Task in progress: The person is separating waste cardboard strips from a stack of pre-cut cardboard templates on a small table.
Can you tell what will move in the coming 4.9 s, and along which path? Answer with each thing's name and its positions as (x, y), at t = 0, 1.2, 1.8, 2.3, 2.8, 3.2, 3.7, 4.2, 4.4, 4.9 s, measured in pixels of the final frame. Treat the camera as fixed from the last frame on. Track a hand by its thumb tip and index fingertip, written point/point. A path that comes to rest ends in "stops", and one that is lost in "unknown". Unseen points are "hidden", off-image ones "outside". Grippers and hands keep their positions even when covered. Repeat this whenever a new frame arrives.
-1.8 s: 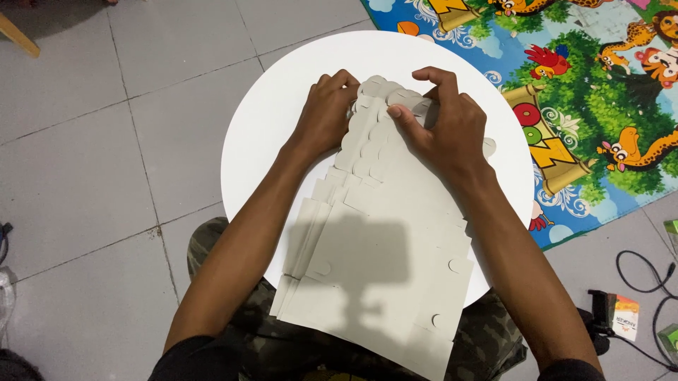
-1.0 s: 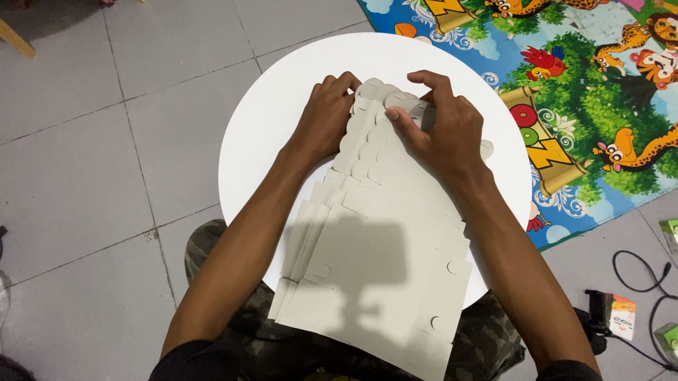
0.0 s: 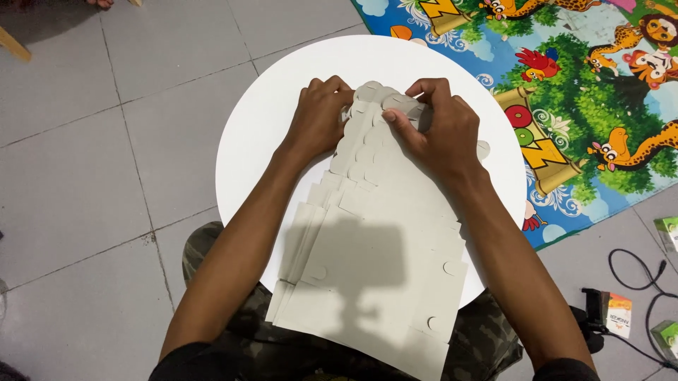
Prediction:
left hand: (344, 119)/(354, 114) (358, 67)/(366, 76) (349, 112)/(357, 110) (353, 111)/(357, 113) (356, 104)/(367, 99) (331, 108)/(350, 113) (360, 103)/(369, 102) (362, 118)/(360, 109) (362, 121)/(363, 104) (366, 113)/(367, 107)

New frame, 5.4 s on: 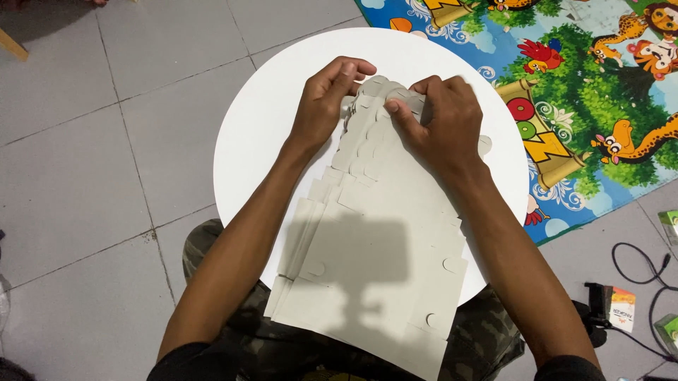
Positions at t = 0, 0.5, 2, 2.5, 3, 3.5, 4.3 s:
left hand: (351, 64)/(373, 77) (354, 118)/(358, 116) (360, 115)/(359, 113) (356, 108)/(361, 113) (368, 108)/(368, 107) (373, 106)/(363, 111) (351, 111)/(354, 117)
right hand: (391, 99)/(416, 96) (390, 97)/(413, 82) (392, 98)/(412, 93) (393, 97)/(411, 92) (393, 97)/(410, 93) stops

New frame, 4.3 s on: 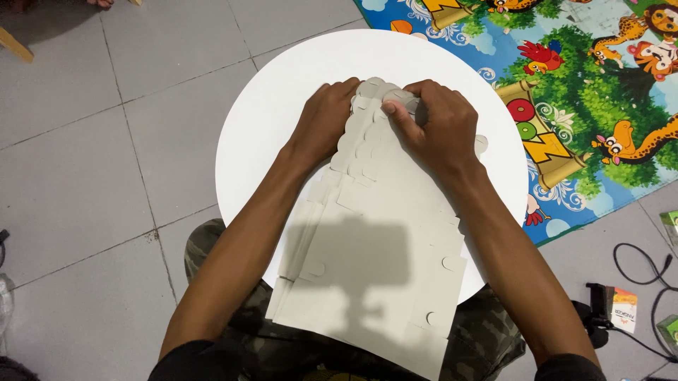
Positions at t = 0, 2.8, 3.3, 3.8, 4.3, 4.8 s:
thick stack of grey cardboard templates: (375, 226) (473, 161) stops
thin stack of grey cardboard templates: hidden (316, 175) (320, 183) (324, 191) (321, 195) (326, 189)
left hand: (350, 110)/(353, 116) (327, 73)/(308, 58) unknown

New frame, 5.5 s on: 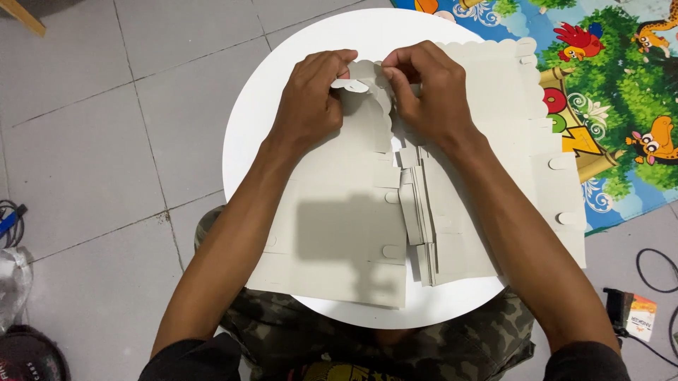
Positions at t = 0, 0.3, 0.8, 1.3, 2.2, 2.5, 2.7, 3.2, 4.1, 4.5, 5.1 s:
left hand: (318, 104)/(342, 82) (323, 104)/(346, 57) (307, 90)/(323, 83) (327, 95)/(335, 78) (323, 91)/(322, 84) (321, 100)/(331, 85) (324, 97)/(331, 86) (324, 99)/(335, 80) (333, 103)/(345, 74) (341, 108)/(356, 68) (335, 105)/(344, 75)
right hand: (391, 70)/(387, 67) (406, 49)/(403, 46) (399, 79)/(392, 69) (387, 67)/(384, 70) (405, 80)/(391, 73) (399, 78)/(391, 73) (395, 79)/(386, 76) (391, 66)/(380, 56) (394, 65)/(382, 60) (394, 66)/(382, 63) (399, 90)/(377, 79)

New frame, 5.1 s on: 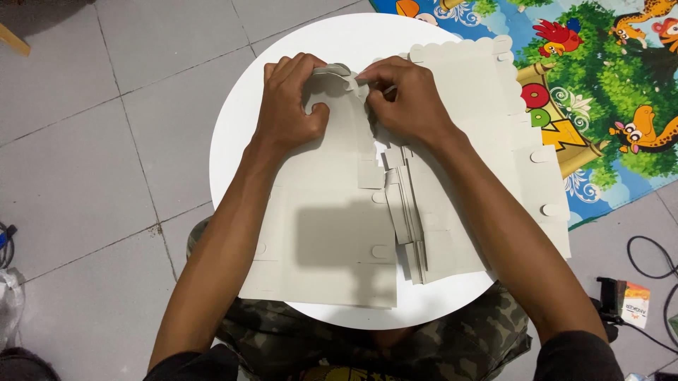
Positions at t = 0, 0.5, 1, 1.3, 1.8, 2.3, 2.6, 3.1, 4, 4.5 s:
left hand: (316, 109)/(323, 80) (318, 108)/(326, 76) (308, 98)/(310, 80) (314, 94)/(333, 85) (302, 104)/(309, 82) (306, 101)/(310, 88) (304, 98)/(306, 94) (308, 100)/(316, 90) (321, 113)/(337, 70) (309, 112)/(308, 85)
right hand: (378, 92)/(357, 82) (363, 90)/(355, 83) (369, 80)/(364, 54) (361, 79)/(356, 56) (388, 85)/(372, 75) (385, 84)/(369, 74) (382, 82)/(366, 77) (372, 69)/(364, 55) (372, 69)/(369, 52) (377, 69)/(374, 51)

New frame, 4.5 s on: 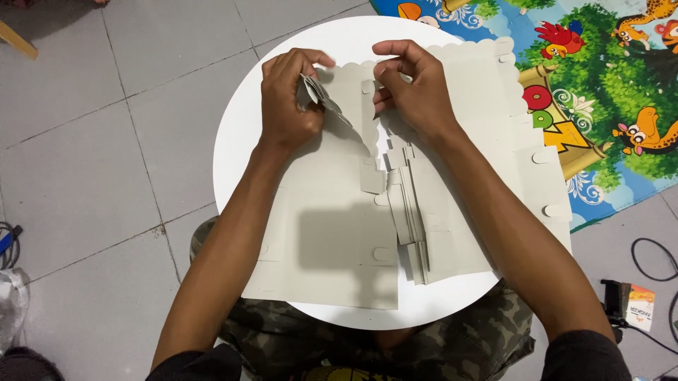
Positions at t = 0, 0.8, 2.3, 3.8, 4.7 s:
right hand: (378, 70)/(375, 53) (381, 87)/(375, 74) (366, 73)/(365, 59) (381, 96)/(364, 77) (385, 91)/(364, 75)

